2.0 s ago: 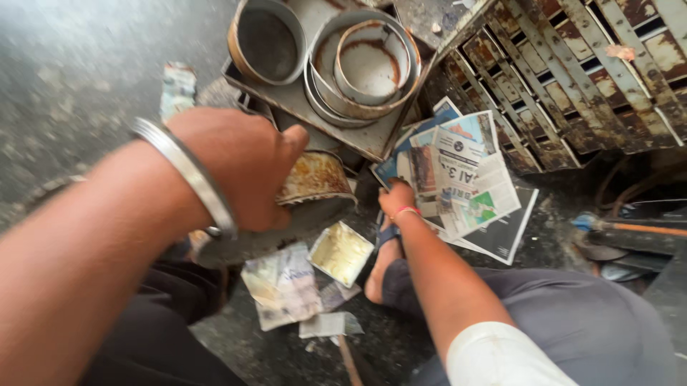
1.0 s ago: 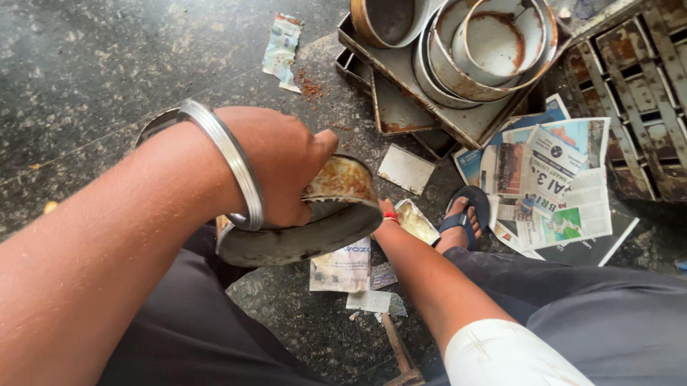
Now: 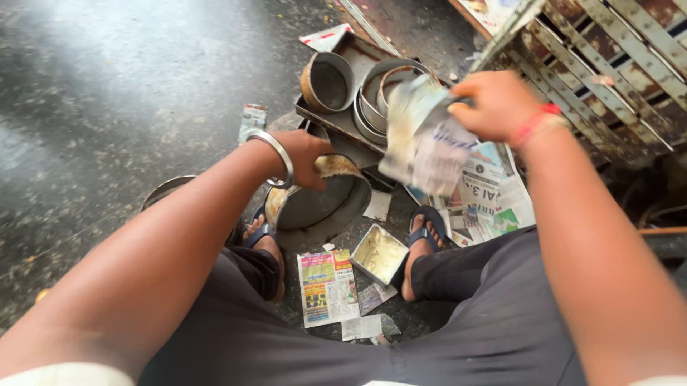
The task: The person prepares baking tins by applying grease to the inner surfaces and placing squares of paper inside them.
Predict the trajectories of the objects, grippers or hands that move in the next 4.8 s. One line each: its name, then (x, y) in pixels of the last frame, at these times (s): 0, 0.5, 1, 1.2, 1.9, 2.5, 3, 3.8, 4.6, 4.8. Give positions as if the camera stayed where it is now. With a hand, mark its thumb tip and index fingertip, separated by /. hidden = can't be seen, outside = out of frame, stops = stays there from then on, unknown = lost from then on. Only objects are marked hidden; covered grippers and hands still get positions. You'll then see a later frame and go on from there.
large round baking tin: (319, 202) (381, 154) (382, 145) (384, 147) (381, 151) (391, 162) (384, 154) (393, 164) (389, 164) (389, 169)
greasy newspaper square: (427, 137) (436, 63) (438, 69) (422, 77) (398, 134) (410, 138) (399, 137) (393, 151) (387, 173) (385, 194)
left hand: (320, 190)/(328, 150) (324, 161)/(319, 160) (340, 164)/(337, 147) (341, 164)/(338, 147) (341, 166)/(333, 147) (347, 163)/(344, 154) (333, 157)/(335, 146) (358, 167)/(345, 148) (350, 172)/(338, 155) (356, 174)/(337, 154)
right hand: (452, 113)/(451, 102) (465, 105)/(480, 93) (411, 182)/(394, 152) (403, 180)/(384, 154) (391, 161)/(395, 137) (387, 207)/(375, 139) (400, 193)/(406, 165) (392, 177)/(379, 153) (390, 165)/(375, 137) (394, 164)/(376, 135)

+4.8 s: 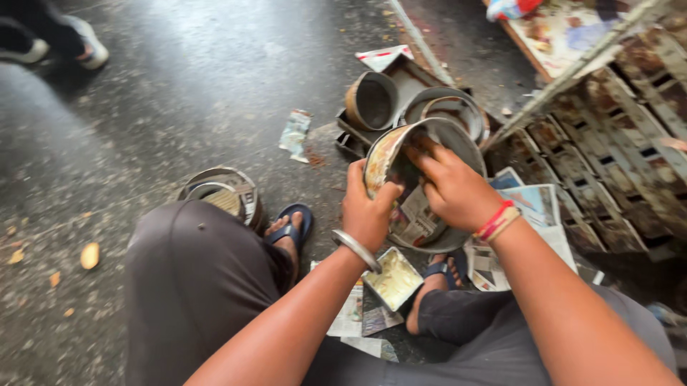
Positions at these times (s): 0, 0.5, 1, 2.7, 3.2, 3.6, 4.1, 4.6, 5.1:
large round baking tin: (425, 184) (405, 169) (397, 166) (183, 196) hidden hidden hidden (203, 205) (203, 205)
greasy newspaper square: (416, 202) (403, 173) (396, 164) (185, 197) hidden hidden hidden (208, 197) (208, 197)
left hand: (391, 186)/(375, 164) (374, 165)/(356, 154) (363, 162)/(348, 153) (149, 206)/(160, 197) unknown
right hand: (431, 181)/(416, 151) (426, 183)/(413, 143) (426, 180)/(421, 133) (482, 139)/(492, 90) (478, 161)/(494, 106) (467, 179)/(480, 120) (579, 135)/(577, 119) (510, 223)/(514, 215) (466, 145)/(468, 135)

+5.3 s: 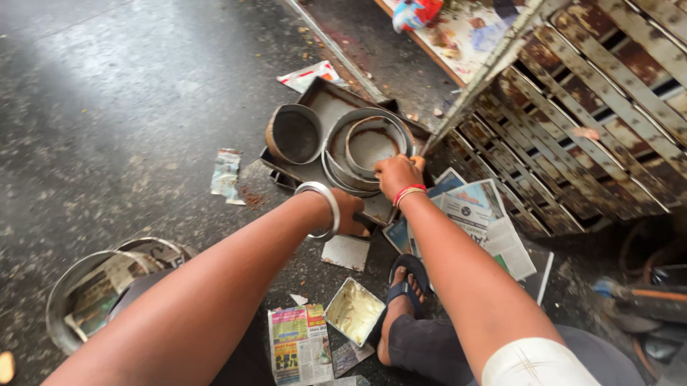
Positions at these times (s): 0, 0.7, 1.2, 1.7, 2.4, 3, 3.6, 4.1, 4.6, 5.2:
small round tin with brown crust: (376, 148) (374, 152) (281, 240) (302, 235) (349, 178) (366, 191) (370, 193) (365, 199) (358, 200) (360, 203)
flat metal scraper: (346, 251) (346, 251) (346, 251) (359, 235) (390, 198) (384, 190) (394, 196) (370, 187) (382, 193) (385, 197)
left hand: (365, 237)/(355, 212) (338, 155)/(309, 120) (266, 226)/(255, 178) (282, 219)/(286, 184) (326, 210)/(301, 142) (356, 220)/(342, 156) (347, 213)/(337, 158) (339, 200)/(334, 157) (333, 203)/(339, 161) (332, 208)/(346, 166)
right hand: (378, 173)/(373, 169) (351, 216)/(356, 203) (345, 277)/(351, 262) (346, 264)/(336, 260) (396, 178)/(388, 174) (386, 168)/(394, 159) (393, 165)/(394, 158) (362, 185)/(367, 164) (384, 175)/(398, 171) (387, 172)/(398, 173)

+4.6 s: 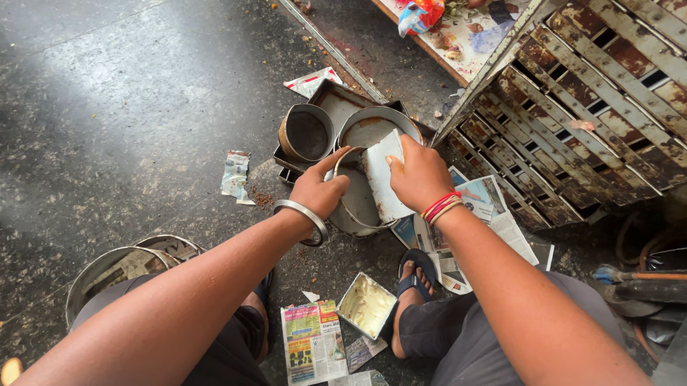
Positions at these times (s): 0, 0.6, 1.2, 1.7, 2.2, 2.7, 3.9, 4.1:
flat metal scraper: (389, 177) (392, 180) (389, 185) (375, 190) (391, 183) (391, 177) stops
left hand: (343, 185)/(347, 147) (343, 190)/(354, 151) (345, 192)/(358, 156) (342, 193)/(357, 160) (340, 182)/(342, 137) (340, 186)/(349, 148) stops
right hand: (390, 159)/(403, 156) (394, 155)/(404, 156) (389, 159)/(397, 159) (379, 164)/(385, 158) (401, 154)/(411, 162) (397, 151)/(404, 152) stops

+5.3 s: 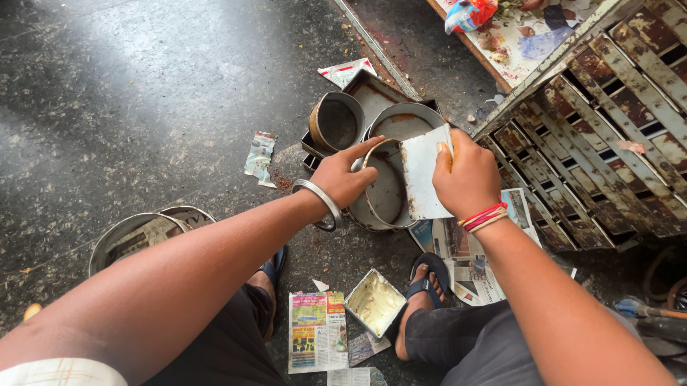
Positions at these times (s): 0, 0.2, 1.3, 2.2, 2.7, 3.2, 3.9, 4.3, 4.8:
small round tin with brown crust: (385, 184) (386, 189) (381, 192) (382, 178) (380, 191) (381, 196) (381, 199) stops
flat metal scraper: (428, 173) (426, 170) (416, 181) (413, 175) (410, 179) (401, 188) (413, 188) (398, 190) (399, 191)
left hand: (371, 174)/(381, 136) (372, 176)/(384, 142) (366, 166)/(378, 131) (361, 155)/(370, 128) (365, 164)/(379, 141) (366, 168)/(378, 142) (365, 169)/(376, 153) stops
right hand: (437, 145)/(445, 149) (437, 145)/(446, 148) (427, 152)/(435, 150) (420, 160)/(429, 156) (421, 155)/(427, 144) (408, 170)/(414, 162) (419, 166)/(425, 161) (409, 171)/(413, 166) (406, 176)/(410, 164)

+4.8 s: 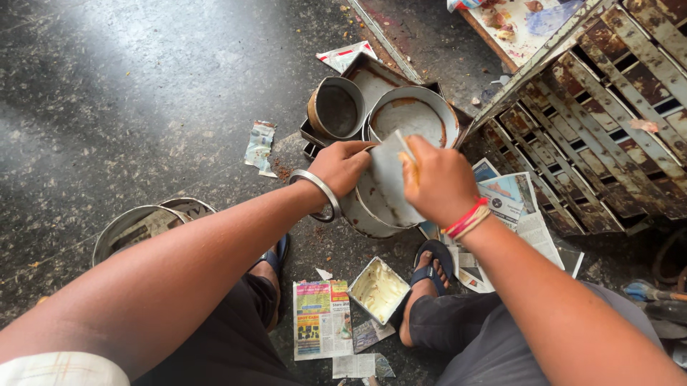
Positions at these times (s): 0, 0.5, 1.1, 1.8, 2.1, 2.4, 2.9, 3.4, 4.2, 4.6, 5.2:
small round tin with brown crust: (379, 192) (377, 194) (379, 191) (376, 190) (378, 184) (379, 181) (378, 183) (375, 186) (373, 181) (395, 175) (401, 182)
flat metal scraper: (397, 178) (387, 175) (392, 167) (401, 171) (406, 166) (409, 164) (407, 167) (409, 171) (404, 169) (439, 128) (413, 145)
left hand: (365, 156)/(373, 146) (365, 156)/(376, 147) (364, 154)/(373, 142) (362, 155)/(373, 142) (359, 151)/(371, 134) (360, 147)/(370, 129) (359, 150)/(369, 135) (358, 152)/(367, 140) (356, 152)/(363, 132) (365, 168)/(372, 130) (373, 177)/(379, 137)
right hand: (404, 162)/(408, 149) (400, 164)/(402, 149) (407, 158)/(409, 140) (409, 152)/(410, 134) (419, 144)/(424, 130) (420, 142)/(426, 130) (412, 144)/(419, 132) (409, 151)/(419, 149) (409, 148)/(422, 154) (452, 121)/(445, 112) (408, 144)/(416, 128)

